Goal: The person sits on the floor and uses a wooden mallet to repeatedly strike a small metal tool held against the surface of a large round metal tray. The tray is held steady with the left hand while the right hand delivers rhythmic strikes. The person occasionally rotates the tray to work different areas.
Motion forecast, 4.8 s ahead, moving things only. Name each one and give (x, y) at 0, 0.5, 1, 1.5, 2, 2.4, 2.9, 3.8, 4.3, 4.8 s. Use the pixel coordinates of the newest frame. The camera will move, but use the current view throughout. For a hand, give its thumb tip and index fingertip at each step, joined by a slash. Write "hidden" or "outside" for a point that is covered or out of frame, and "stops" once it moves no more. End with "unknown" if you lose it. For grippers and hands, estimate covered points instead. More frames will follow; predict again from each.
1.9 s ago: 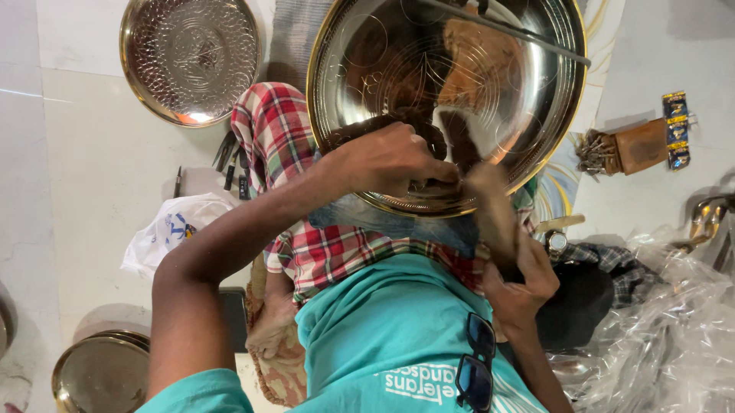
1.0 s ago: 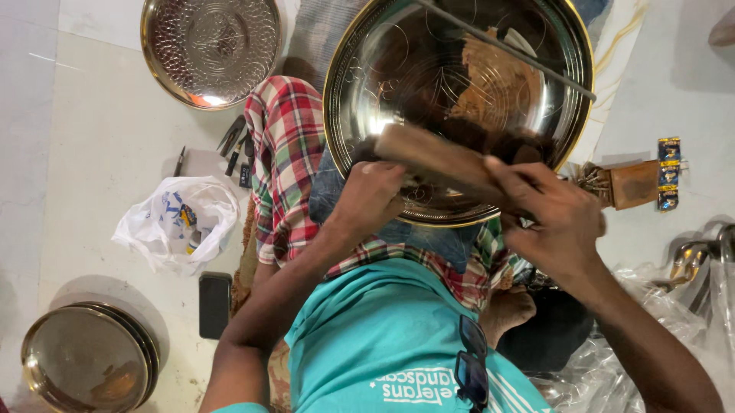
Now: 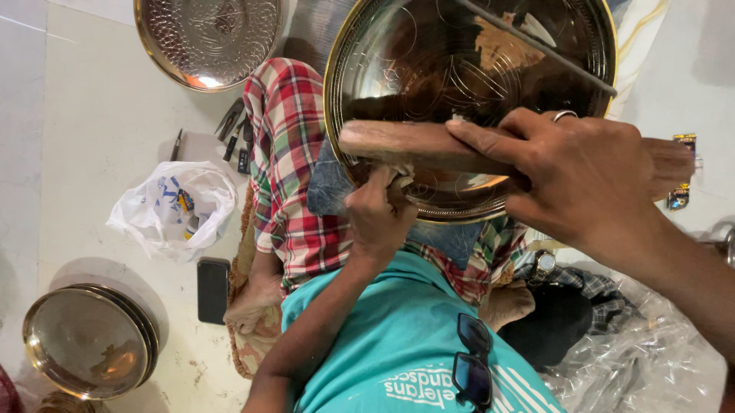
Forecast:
wooden mallet stick: (511, 153) (492, 158) (447, 141) (563, 174) (503, 224) (510, 220) (484, 261) (509, 200) (496, 187) (508, 196)
small metal chisel: (400, 176) (404, 188) (407, 182) (405, 169) (448, 177) (446, 176) (455, 199) (418, 179) (420, 180) (414, 185)
left hand: (408, 189)/(398, 160) (402, 197)/(399, 163) (399, 200)/(400, 156) (407, 176)/(401, 159) (423, 186)/(459, 170) (421, 167)/(450, 172) (426, 184)/(461, 195) (405, 184)/(434, 161) (412, 181)/(433, 158) (410, 188)/(439, 159)
right hand: (513, 186)/(459, 125) (470, 185)/(432, 130) (472, 192)/(451, 130) (529, 223)/(574, 162) (487, 269)/(526, 238) (497, 272)/(535, 239) (469, 291)/(500, 269) (518, 245)/(546, 186) (513, 237)/(522, 168) (508, 226)/(520, 164)

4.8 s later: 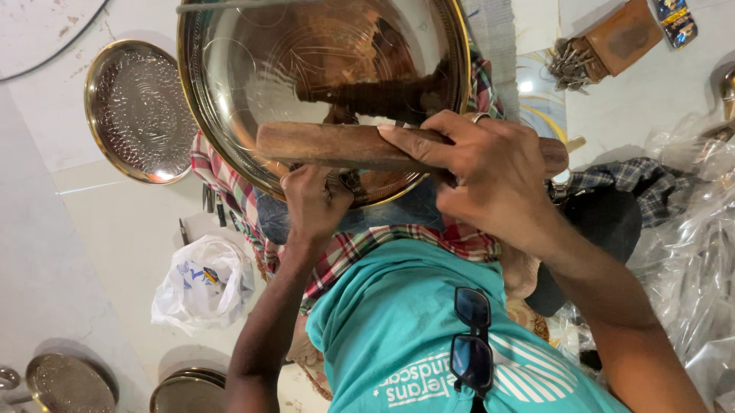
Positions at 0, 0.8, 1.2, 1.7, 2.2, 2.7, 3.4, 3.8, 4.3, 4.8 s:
wooden mallet stick: (408, 149) (416, 166) (446, 179) (441, 188) (476, 168) (371, 100) (378, 124) (427, 140) (453, 167) (396, 109)
small metal chisel: (335, 179) (360, 157) (386, 150) (376, 159) (389, 149) (340, 143) (340, 157) (365, 130) (386, 140) (346, 132)
left hand: (336, 183)/(343, 144) (340, 178)/(362, 155) (354, 164)/(383, 138) (370, 168)/(399, 160) (348, 156)/(380, 139) (346, 171)/(331, 131) (345, 172)/(325, 135) (342, 158)/(360, 121) (351, 145)/(384, 124) (346, 160)/(333, 134)
right hand: (433, 175)/(391, 114) (451, 212)/(445, 162) (453, 220)/(472, 178) (458, 214)/(482, 192) (462, 203)/(476, 156) (447, 146)/(378, 80) (432, 154)/(360, 96) (470, 196)/(456, 130) (463, 202)/(480, 158) (439, 158)/(408, 90)

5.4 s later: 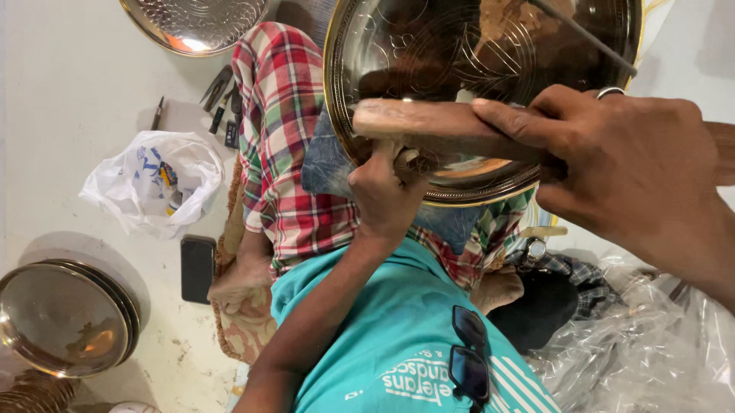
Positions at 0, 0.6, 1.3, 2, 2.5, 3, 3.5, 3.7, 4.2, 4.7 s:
wooden mallet stick: (534, 133) (517, 145) (534, 206) (516, 233) (545, 192) (511, 143) (534, 139) (526, 139) (496, 120) (508, 174)
small metal chisel: (404, 157) (410, 155) (461, 158) (459, 129) (465, 145) (428, 135) (404, 162) (405, 164) (414, 150) (446, 150)
left hand: (410, 160)/(405, 130) (402, 166)/(408, 130) (417, 160)/(461, 148) (426, 150)/(462, 127) (427, 156)/(462, 134) (409, 161)/(427, 122) (398, 170)/(402, 135) (401, 172)/(405, 138) (399, 172)/(416, 139) (417, 169)/(445, 146)
right hand: (541, 173)/(487, 90) (528, 181)/(493, 104) (503, 248)/(539, 211) (483, 262)/(516, 233) (516, 237)/(552, 198) (537, 211)/(542, 138) (532, 179)/(479, 99) (516, 173)/(465, 101) (533, 188)/(507, 115) (520, 233)/(542, 172)

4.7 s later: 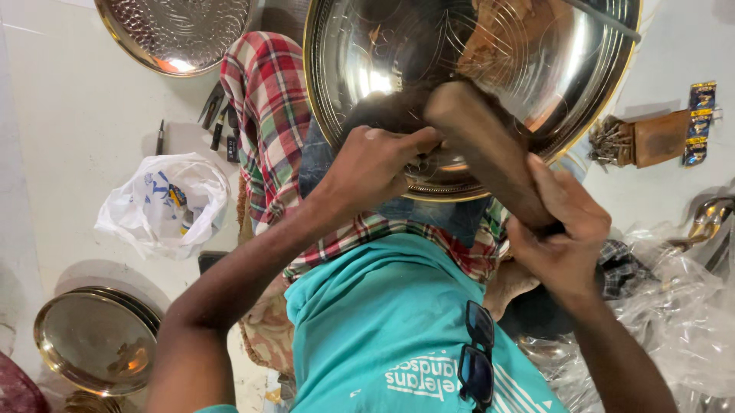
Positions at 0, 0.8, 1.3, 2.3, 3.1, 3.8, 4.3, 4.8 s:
wooden mallet stick: (500, 161) (523, 217) (528, 129) (469, 122) (498, 135) (461, 126) (512, 164) (490, 196)
small metal chisel: (434, 143) (409, 120) (421, 133) (374, 151) (380, 183) (399, 153) (426, 145) (444, 142)
left hand: (407, 166)/(433, 140) (404, 138)/(423, 120) (399, 163)/(414, 127) (379, 177)/(372, 137) (390, 183)/(375, 166) (404, 172)/(400, 142) (408, 172)/(425, 147) (420, 155)/(441, 144)
right hand: (519, 220)/(533, 155) (496, 250)/(534, 217) (526, 199)/(547, 131) (505, 169)/(462, 93) (477, 174)/(403, 110) (490, 170)/(443, 94) (501, 219)/(522, 164) (482, 241)/(512, 201)

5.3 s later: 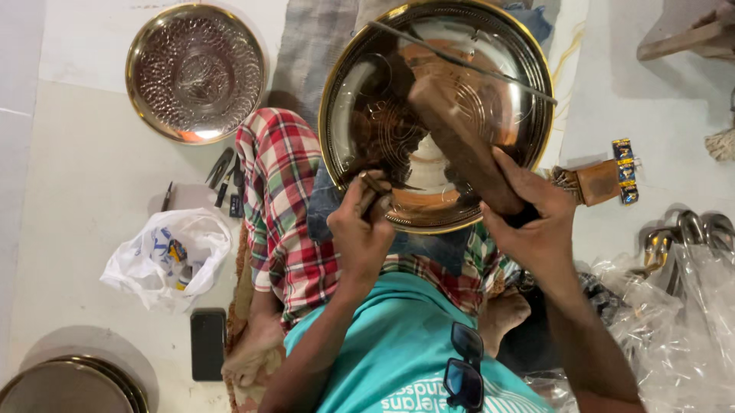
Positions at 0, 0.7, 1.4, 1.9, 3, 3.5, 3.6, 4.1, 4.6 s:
wooden mallet stick: (471, 155) (477, 158) (443, 168) (482, 236) (474, 240) (458, 189) (456, 179) (476, 175) (478, 178)
small metal chisel: (372, 184) (382, 200) (380, 204) (435, 199) (428, 199) (382, 195) (383, 197) (383, 216) (408, 196)
left hand: (384, 206)/(380, 175) (395, 213)/(380, 185) (380, 210)/(378, 191) (411, 216)/(429, 196) (401, 213)/(425, 198) (388, 223)/(384, 193) (389, 224)/(383, 194) (388, 223)/(386, 200) (394, 222)/(408, 198)
right hand: (486, 206)/(501, 152) (480, 189)/(425, 143) (477, 201)/(434, 148) (473, 283)/(497, 242) (479, 286)/(494, 240) (474, 226)/(451, 167) (469, 212)/(440, 153) (467, 197)/(416, 152) (504, 236)/(487, 176)

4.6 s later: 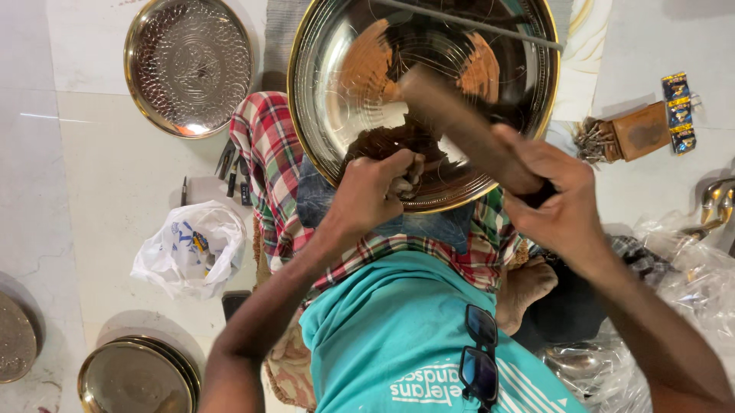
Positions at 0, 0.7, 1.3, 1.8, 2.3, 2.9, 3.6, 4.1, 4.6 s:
wooden mallet stick: (482, 140) (526, 253) (505, 246) (494, 245) (490, 208) (467, 157) (463, 150) (479, 160) (498, 219)
small metal chisel: (411, 166) (446, 190) (457, 185) (456, 191) (430, 173) (390, 177) (399, 183) (429, 173) (445, 179)
left hand: (398, 195)/(411, 169) (413, 194)/(446, 191) (422, 187)/(453, 184) (423, 193)/(457, 192) (405, 194)/(440, 169) (397, 200)/(390, 168) (398, 201)/(402, 171) (407, 196)/(427, 176) (407, 197)/(443, 181)
right hand: (517, 202)/(492, 137) (499, 282)/(520, 251) (491, 281)/(516, 247) (496, 276)/(520, 249) (512, 242)/(529, 207) (489, 194)/(455, 132) (476, 171)/(425, 110) (504, 213)/(499, 150) (504, 266)/(523, 219)

